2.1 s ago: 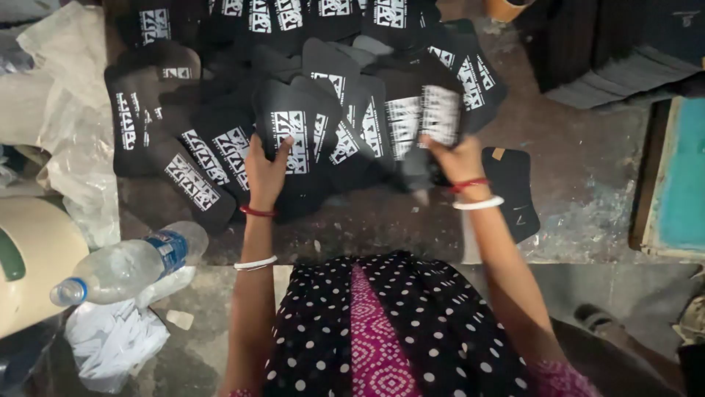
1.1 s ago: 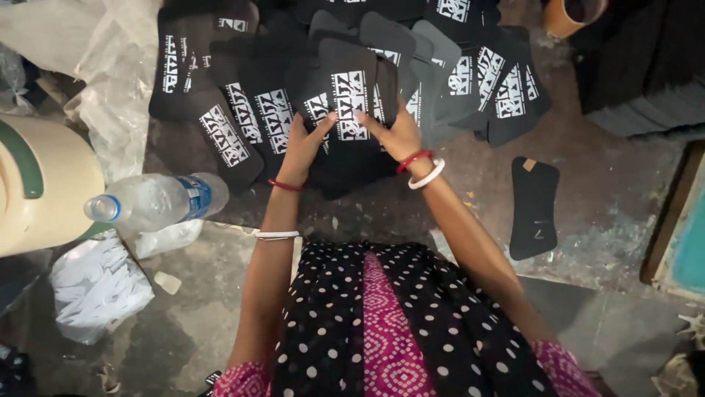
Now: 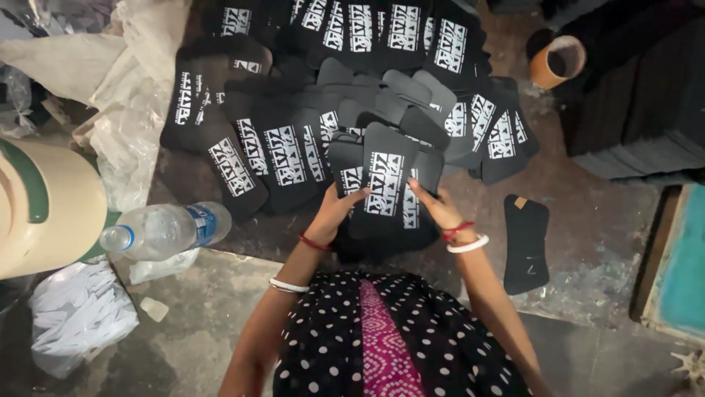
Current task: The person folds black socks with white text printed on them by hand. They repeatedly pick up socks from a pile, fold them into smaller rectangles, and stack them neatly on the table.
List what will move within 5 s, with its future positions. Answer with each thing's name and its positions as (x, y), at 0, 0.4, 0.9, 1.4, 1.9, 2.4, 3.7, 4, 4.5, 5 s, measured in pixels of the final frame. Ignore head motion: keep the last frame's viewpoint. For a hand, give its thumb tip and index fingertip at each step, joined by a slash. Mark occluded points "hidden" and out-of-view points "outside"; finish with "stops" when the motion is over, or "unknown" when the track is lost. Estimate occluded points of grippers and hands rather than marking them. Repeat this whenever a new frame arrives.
stack of black socks with white print: (384, 187) (389, 209) (405, 214) (361, 210) (381, 178) (433, 193) (402, 174) (432, 187) (425, 186) (413, 207)
left hand: (367, 192)/(365, 181) (379, 203)/(389, 198) (378, 199)/(388, 203) (340, 197)/(350, 196) (356, 164)/(368, 158) (368, 156)/(396, 151) (366, 149)/(383, 146) (391, 155)/(394, 146) (367, 151)/(398, 142) (405, 170)/(418, 178)
right hand: (414, 184)/(408, 184) (415, 192)/(430, 208) (442, 195)/(433, 195) (504, 215)/(497, 204) (546, 162)/(539, 155) (455, 172)/(463, 154) (530, 185)/(530, 174) (458, 170)/(472, 163) (453, 171)/(484, 169) (417, 206)/(434, 174)

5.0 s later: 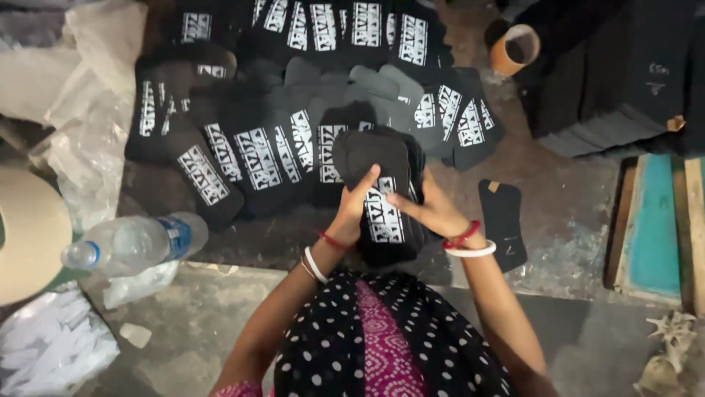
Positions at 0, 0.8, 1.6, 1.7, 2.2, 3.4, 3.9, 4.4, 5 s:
stack of black socks with white print: (386, 201) (384, 218) (391, 206) (387, 211) (382, 197) (352, 177) (352, 182) stops
left hand: (373, 165)/(387, 171) (350, 234)/(350, 189) (356, 219)/(348, 189) (350, 224)/(344, 186) (368, 218)/(352, 166) (344, 205)/(318, 163) (339, 204)/(326, 176) stops
right hand: (389, 200)/(402, 165) (400, 238)/(389, 207) (428, 223)/(435, 198) (420, 231)/(430, 194) (392, 219)/(409, 183) (337, 228)/(334, 155) (343, 199)/(333, 181) (337, 199)/(337, 190) (340, 188)/(344, 185)

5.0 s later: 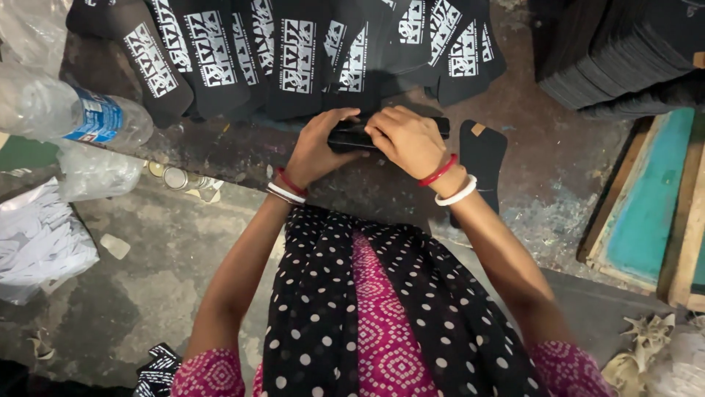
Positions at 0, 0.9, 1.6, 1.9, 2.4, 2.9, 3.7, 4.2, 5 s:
left hand: (363, 153)/(356, 110) (362, 153)/(360, 114) (369, 156)/(359, 99) (368, 154)/(357, 96) (370, 155)/(359, 95) (370, 151)/(362, 99) (371, 154)/(366, 115) (372, 150)/(366, 117) (332, 105)/(347, 100)
right hand: (370, 132)/(375, 130) (374, 149)/(373, 136) (363, 134)/(361, 125) (363, 139)/(376, 130) (395, 130)/(396, 125) (382, 141)/(379, 130) (403, 136)/(408, 131) (525, 104)/(528, 110) (400, 156)/(410, 118)

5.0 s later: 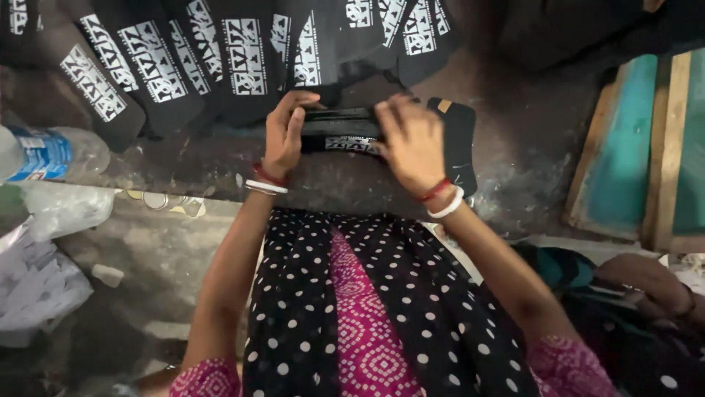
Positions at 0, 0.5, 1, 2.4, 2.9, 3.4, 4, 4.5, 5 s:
stack of black socks with white print: (352, 129) (361, 120) (367, 124) (367, 140) (365, 139) (364, 142) (362, 136) (361, 133) (364, 141)
left hand: (301, 106)/(316, 99) (340, 136)/(315, 102) (327, 139)/(312, 109) (332, 156)/(333, 125) (376, 154)/(389, 124) (376, 160)/(382, 134) (358, 148)/(366, 133) (352, 153)/(363, 129) (365, 150)/(377, 129)
right hand: (378, 145)/(380, 106) (380, 141)/(415, 100) (401, 136)/(424, 111) (395, 157)/(407, 130) (394, 161)/(404, 132) (400, 165)/(398, 135) (413, 127)/(402, 127) (408, 127)/(398, 127) (398, 149)/(395, 129)

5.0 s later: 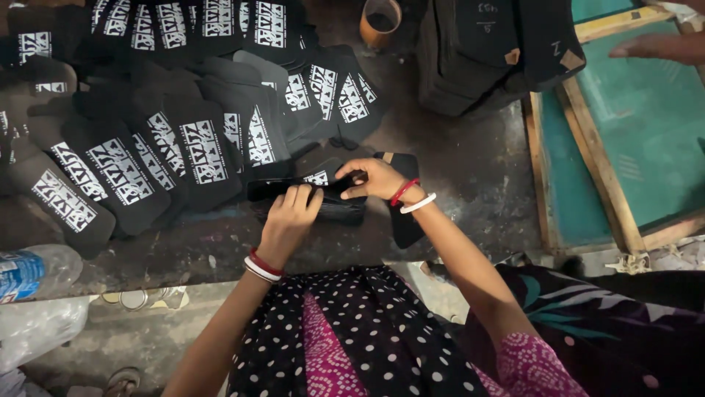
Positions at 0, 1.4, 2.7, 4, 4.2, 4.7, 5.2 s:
stack of black socks with white print: (311, 198) (318, 202) (314, 210) (312, 208) (314, 203) (318, 212) (313, 212)
left hand: (310, 207)/(317, 187) (315, 209)/(314, 186) (283, 227)/(278, 201) (287, 232)/(269, 203) (290, 224)/(270, 199) (290, 234)/(274, 207) (290, 232)/(274, 205)
right hand: (344, 198)/(338, 181) (371, 180)/(354, 173) (342, 216)/(336, 194) (350, 213)/(349, 186) (345, 210)/(351, 178) (351, 214)/(350, 192) (345, 217)/(342, 192)

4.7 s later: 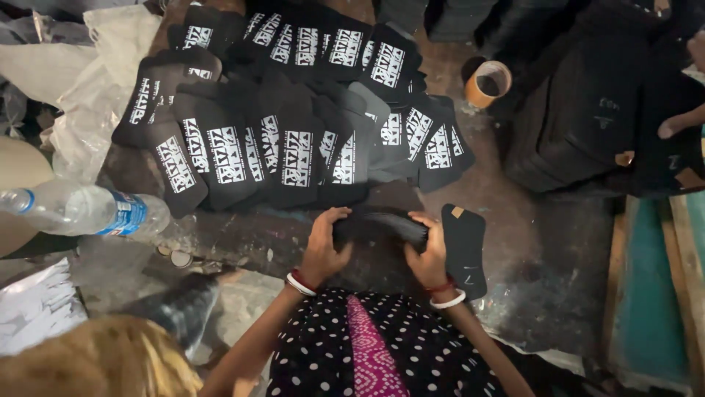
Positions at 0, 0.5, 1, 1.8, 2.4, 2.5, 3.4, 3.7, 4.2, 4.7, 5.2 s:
stack of black socks with white print: (380, 228) (374, 228) (376, 224) (368, 225) (369, 226) (369, 227) (371, 212) (375, 215) (373, 229) (378, 214) (366, 220)
left hand: (349, 241)/(345, 212) (350, 239)/(344, 211) (349, 234)/(343, 211) (351, 236)/(335, 215) (352, 237)/(333, 212) (350, 240)/(334, 212) (362, 218)/(365, 209) (363, 215)/(364, 208) (358, 234)/(357, 217) (349, 224)/(342, 196) (327, 232)/(330, 201)
right hand: (408, 241)/(415, 219) (400, 242)/(404, 217) (402, 241)/(404, 215) (393, 242)/(399, 218) (393, 244)/(399, 219) (394, 245)/(400, 220) (391, 221)/(377, 187) (397, 222)/(386, 200) (399, 233)/(387, 212) (404, 231)/(406, 207) (398, 236)/(401, 208)

